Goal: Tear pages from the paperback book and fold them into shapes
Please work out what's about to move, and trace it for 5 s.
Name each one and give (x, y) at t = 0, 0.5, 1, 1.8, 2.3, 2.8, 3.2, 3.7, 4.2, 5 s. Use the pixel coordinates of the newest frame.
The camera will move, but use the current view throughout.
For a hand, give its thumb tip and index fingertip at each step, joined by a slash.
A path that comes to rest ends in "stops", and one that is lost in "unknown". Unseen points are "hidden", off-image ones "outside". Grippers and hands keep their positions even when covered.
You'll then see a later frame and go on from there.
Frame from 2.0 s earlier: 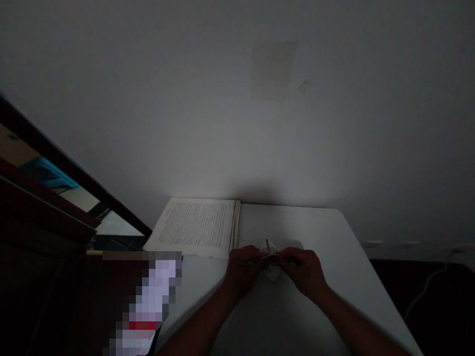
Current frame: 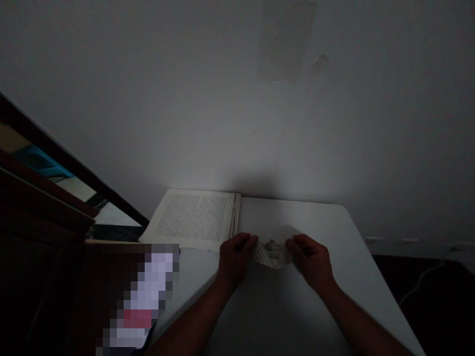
folded paper boat: (270, 253) (269, 245) (270, 240) (271, 243) (273, 244) (274, 244) (274, 253) (278, 241) (276, 249) (277, 256)
left hand: (256, 239)/(255, 248) (243, 233)/(244, 239) (241, 231)/(240, 237) (244, 235)/(244, 240) (253, 240)/(259, 240) (268, 258)/(267, 238) (270, 257)/(264, 263) (277, 255)/(273, 260) (274, 253)/(271, 260) (274, 255)/(269, 269)
right hand: (288, 242)/(288, 247) (296, 239)/(295, 243) (301, 236)/(300, 240) (294, 240)/(298, 246) (293, 244)/(285, 241) (291, 254)/(284, 242) (294, 248)/(291, 251) (278, 252)/(281, 262) (277, 253)/(278, 259) (277, 257)/(282, 264)

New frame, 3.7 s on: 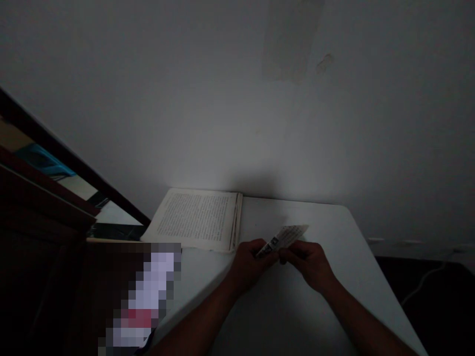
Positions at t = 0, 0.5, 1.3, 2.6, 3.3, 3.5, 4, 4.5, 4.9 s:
folded paper boat: (281, 241) (279, 249) (279, 256) (276, 266) (274, 270) (274, 270) (273, 270) (279, 267) (280, 264)
left hand: (280, 255)/(276, 260) (277, 253)/(273, 260) (277, 255)/(271, 270) (273, 249)/(268, 262) (272, 244)/(265, 261) (272, 243)/(267, 257) (267, 240)/(265, 252) (274, 248)/(266, 264) (276, 251)/(271, 258)
right hand: (281, 253)/(284, 262) (280, 254)/(280, 259) (280, 257)/(285, 264) (277, 266)/(284, 272) (278, 267)/(284, 278) (278, 268)/(283, 279) (275, 269)/(284, 278) (278, 263)/(286, 272) (279, 259)/(279, 264)

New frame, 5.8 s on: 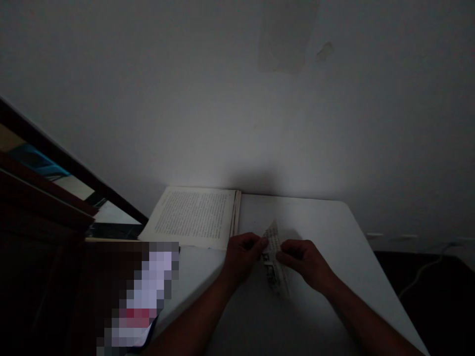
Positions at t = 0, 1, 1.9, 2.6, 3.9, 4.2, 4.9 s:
folded paper boat: (274, 260) (276, 242) (279, 243) (281, 242) (281, 242) (280, 242) (256, 244)
left hand: (267, 240)/(262, 254) (276, 253)/(279, 258) (273, 246)/(274, 253) (278, 254)/(279, 251) (283, 254)/(284, 257) (283, 258)/(282, 266) (266, 245)/(270, 267)
right hand: (277, 256)/(282, 263) (282, 245)/(283, 255) (285, 243)/(287, 253) (287, 240)/(288, 249) (287, 239)/(286, 245) (286, 240)/(287, 249) (272, 261)/(274, 266)

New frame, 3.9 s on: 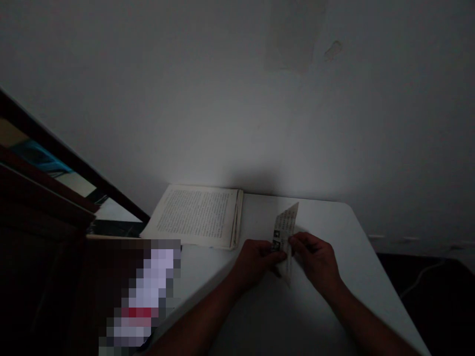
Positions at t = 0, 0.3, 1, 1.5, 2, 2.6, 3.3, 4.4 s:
folded paper boat: (284, 242) (283, 242) (260, 244) (254, 244) (253, 245) (247, 239) (277, 250) (267, 243)
left hand: (286, 255)/(287, 258) (286, 258)/(285, 267) (270, 245)/(274, 268) (270, 246)/(272, 265) unknown
right hand: (291, 240)/(290, 246) (290, 240)/(291, 249) (276, 261)/(278, 267) (271, 254)/(274, 262) (279, 251)/(278, 262) (282, 250)/(271, 272) (285, 249)/(284, 262) (275, 256)/(269, 253)

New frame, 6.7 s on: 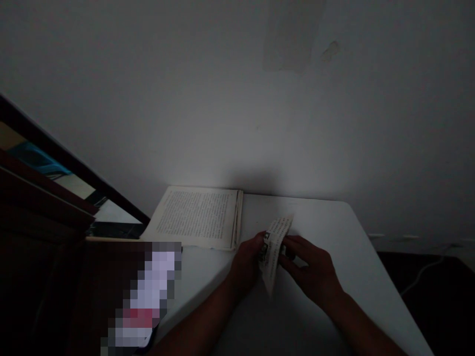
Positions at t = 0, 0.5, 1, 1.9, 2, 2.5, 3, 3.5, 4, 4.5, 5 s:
folded paper boat: (273, 251) (274, 254) (274, 254) (275, 240) (272, 237) (270, 248) (269, 249) (272, 250) (273, 247) (274, 238) (253, 211)
left hand: (264, 235)/(284, 240) (264, 238)/(280, 252) (262, 239)/(274, 244) (266, 239)/(266, 231) (271, 244)/(261, 226) (258, 246)/(266, 227) (256, 238)/(266, 231) (264, 241)/(268, 229) (269, 243)/(267, 230) (263, 240)/(254, 223) (248, 231)/(247, 217)
right hand: (281, 255)/(274, 241) (278, 254)/(271, 249) (277, 252)/(271, 253) (285, 249)/(279, 244) (283, 250)/(278, 245) (284, 248)/(279, 245) (285, 248)/(284, 246) (285, 248)/(284, 245) (285, 248)/(283, 246) (286, 238)/(284, 235) (263, 209)/(261, 207)

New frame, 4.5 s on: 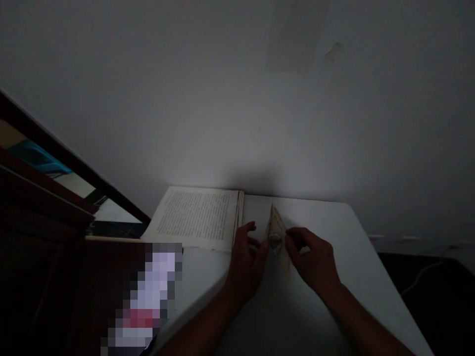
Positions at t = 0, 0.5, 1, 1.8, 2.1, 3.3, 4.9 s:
folded paper boat: (277, 240) (255, 212) (248, 211) stops
loose printed book page: (194, 217) (194, 217) (194, 217) (194, 217) (194, 217) (191, 215) (255, 267)
left hand: (266, 242)/(257, 225) (251, 233)/(249, 219) (239, 231)/(238, 218) (225, 252)/(222, 240) (223, 250)/(223, 245) (216, 236)/(216, 234) (208, 249)/(202, 232)
right hand: (288, 240)/(287, 236) (265, 210)/(263, 208) (259, 209)/(258, 207) (269, 217)/(270, 210) (269, 220)/(269, 213) (264, 242)/(262, 262) unknown

